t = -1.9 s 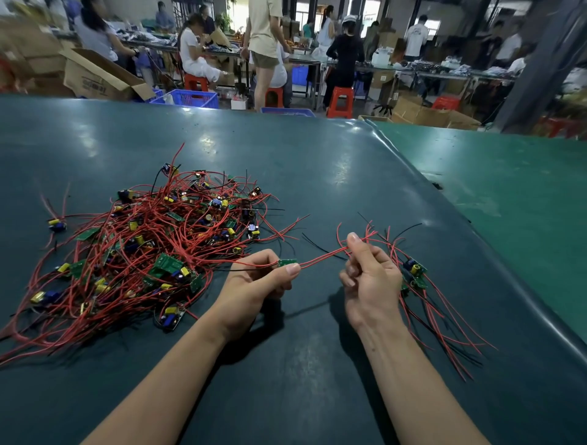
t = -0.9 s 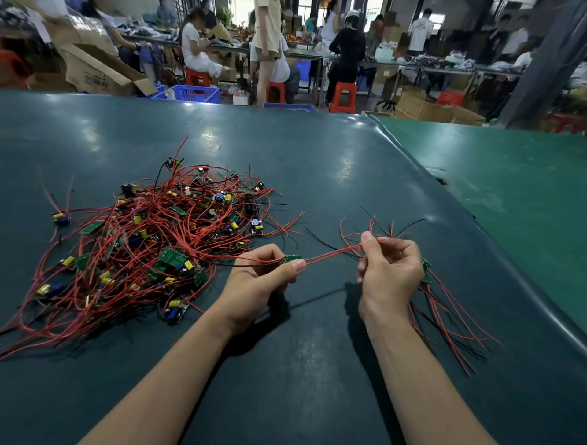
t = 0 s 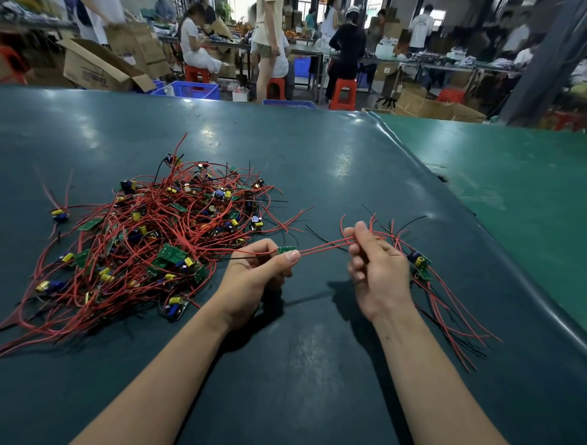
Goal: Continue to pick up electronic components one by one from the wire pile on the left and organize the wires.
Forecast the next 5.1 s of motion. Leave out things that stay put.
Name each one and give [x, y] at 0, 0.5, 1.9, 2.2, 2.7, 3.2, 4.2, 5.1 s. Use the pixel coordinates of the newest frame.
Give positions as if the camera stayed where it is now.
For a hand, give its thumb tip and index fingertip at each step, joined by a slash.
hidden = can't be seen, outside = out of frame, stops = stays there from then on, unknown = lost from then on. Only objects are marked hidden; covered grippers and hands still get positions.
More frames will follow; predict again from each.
green circuit board with red and black wires: [287, 250] [284, 253] [401, 264] stops
green circuit board with blue-yellow parts and wires: [172, 254] [172, 254] hidden hidden [216, 235] [317, 245] [334, 243] [330, 237]
green circuit board with blue-yellow parts and wires: [185, 264] [185, 264] hidden hidden hidden hidden hidden [209, 248]
left hand: [301, 257]/[283, 271] [298, 256]/[298, 269] [193, 235]/[175, 229] [184, 253]/[168, 240] [199, 218]/[203, 215] [307, 262]/[312, 264] [177, 236]/[237, 215] [230, 248]/[247, 223]
right hand: [353, 225]/[343, 235] [281, 272]/[278, 246] [328, 243]/[326, 245] [326, 245]/[322, 244] [324, 246]/[319, 245] [321, 241]/[314, 236] [341, 234]/[328, 226] [331, 241]/[331, 228]

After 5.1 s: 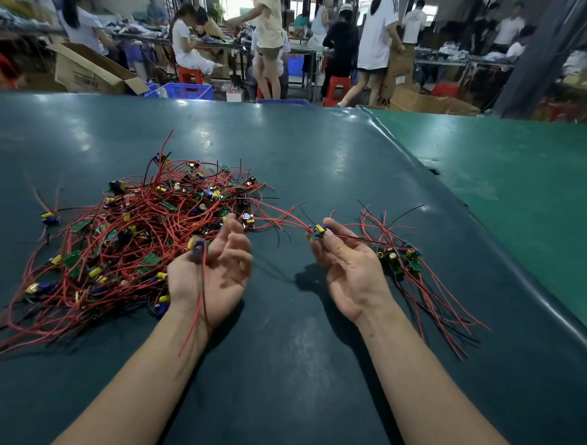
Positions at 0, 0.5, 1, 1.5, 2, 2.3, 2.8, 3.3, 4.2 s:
green circuit board with blue-yellow parts and wires: [319, 231] [316, 232] [318, 230] [288, 241] [285, 248] [286, 251] [280, 248] [284, 247] [224, 228]
green circuit board with blue-yellow parts and wires: [196, 245] [219, 245] [198, 255] [175, 265] stops
left hand: [218, 245]/[235, 219] [218, 238]/[220, 230] [153, 211]/[194, 221] [285, 251]/[288, 247] [289, 256]/[289, 244] [292, 259]/[293, 245] [283, 252]/[286, 240] [287, 254]/[289, 241] [233, 224]/[229, 214]
right hand: [320, 234]/[320, 222] [318, 236]/[317, 223] [323, 234]/[322, 227] [294, 244]/[290, 237] [310, 234]/[299, 244] [352, 224]/[338, 233] [382, 225]/[358, 231] [327, 229]/[317, 238] [361, 235]/[355, 234]

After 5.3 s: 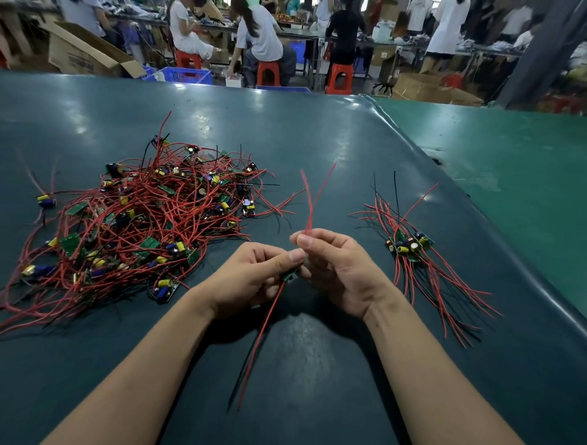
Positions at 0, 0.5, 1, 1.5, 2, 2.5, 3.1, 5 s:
green circuit board with blue-yellow parts and wires: [291, 274] [286, 260] [291, 266] [281, 242] [294, 253] [411, 217] hidden [391, 257]
green circuit board with blue-yellow parts and wires: [175, 248] [175, 248] [175, 248] [175, 248] [175, 248] [175, 248] hidden [289, 230]
left hand: [300, 253]/[309, 276] [295, 242]/[298, 264] [298, 261]/[297, 283] [280, 227]/[298, 250] [275, 239]/[301, 249] [219, 204]/[254, 216] [211, 239]/[199, 225] [286, 230]/[288, 236]
right hand: [295, 240]/[289, 242] [295, 233]/[285, 243] [347, 209]/[343, 220] [302, 224]/[301, 246] [287, 252]/[296, 267] [402, 210]/[389, 213] [349, 224]/[339, 222] [297, 224]/[293, 228]

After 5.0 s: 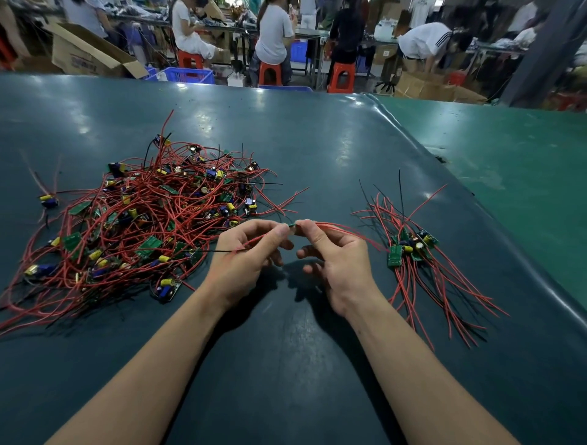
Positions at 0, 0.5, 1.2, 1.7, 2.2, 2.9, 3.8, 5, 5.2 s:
green circuit board with blue-yellow parts and wires: [292, 228] [290, 238] [289, 243] [287, 236] [288, 245] [272, 237] [300, 244] [297, 269] [297, 270]
left hand: [288, 228]/[290, 235] [284, 226]/[291, 248] [291, 240]/[285, 256] [288, 232]/[288, 251] [288, 240]/[283, 259] [275, 233]/[272, 250] [298, 245]/[298, 250] [302, 273]/[297, 281] [302, 272]/[301, 282]
right hand: [300, 223]/[295, 227] [292, 229]/[286, 230] [356, 208]/[355, 223] [302, 228]/[292, 235] [346, 210]/[350, 218] [352, 217]/[350, 228] [303, 230]/[290, 230] [349, 209]/[337, 214] [353, 212]/[358, 226]

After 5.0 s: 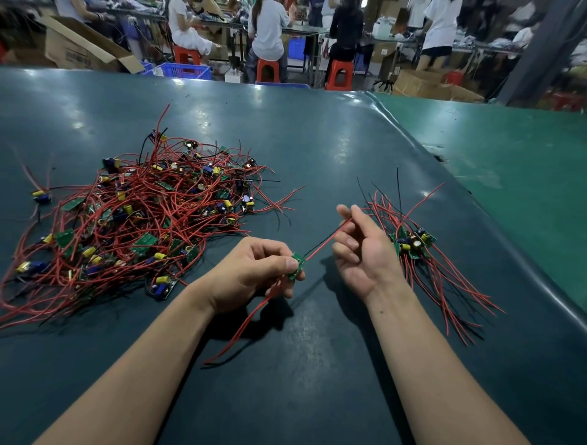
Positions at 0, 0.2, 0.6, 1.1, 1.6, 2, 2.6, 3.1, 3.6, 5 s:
green circuit board with blue-yellow parts and wires: [295, 266] [296, 267] [293, 251] [282, 263] [292, 234] [344, 207] [407, 228] stops
left hand: [301, 270]/[295, 278] [301, 269]/[300, 279] [295, 251]/[298, 264] [285, 263]/[289, 273] [289, 235]/[307, 238] [269, 218]/[289, 220] [248, 217]/[252, 213] [192, 215]/[183, 216] [182, 185]/[193, 213] [295, 236]/[292, 229]
right hand: [348, 206]/[336, 211] [351, 210]/[356, 224] [304, 226]/[295, 237] [374, 204]/[364, 209] [290, 240]/[289, 248] [332, 212]/[334, 206] [353, 218]/[352, 216] [337, 216]/[331, 213] [336, 216]/[327, 214] [300, 238]/[298, 223]

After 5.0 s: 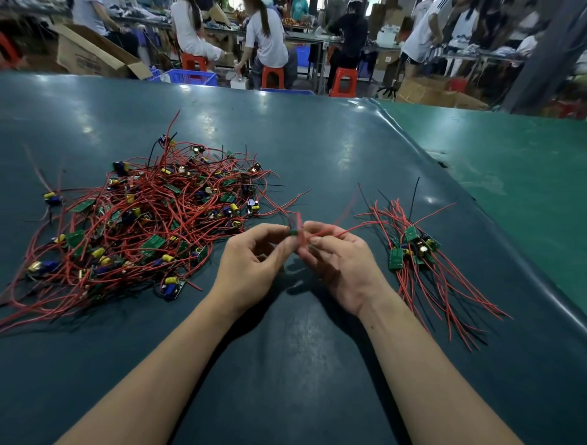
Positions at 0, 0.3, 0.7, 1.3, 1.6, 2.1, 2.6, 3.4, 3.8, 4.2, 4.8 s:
green circuit board with blue-yellow parts and wires: [295, 233] [288, 230] [282, 233] [256, 225] [271, 240] [306, 219] [285, 231] [285, 232] [283, 232] [281, 228] [289, 233]
left hand: [300, 240]/[297, 234] [285, 236]/[286, 233] [291, 237]/[290, 226] [267, 226]/[258, 216] [274, 238]/[268, 210] [298, 235]/[288, 242] [297, 231]/[293, 253] [289, 225]/[296, 249] [284, 223]/[290, 253] [281, 221]/[291, 244] [286, 225]/[291, 254]
right hand: [304, 243]/[303, 227] [305, 233]/[307, 231] [306, 231]/[312, 224] [273, 248]/[277, 220] [285, 241]/[281, 222] [319, 219]/[311, 212] [302, 228]/[301, 227] [325, 213]/[322, 219] [335, 216]/[335, 210] [336, 215]/[332, 222] [298, 230]/[296, 233]

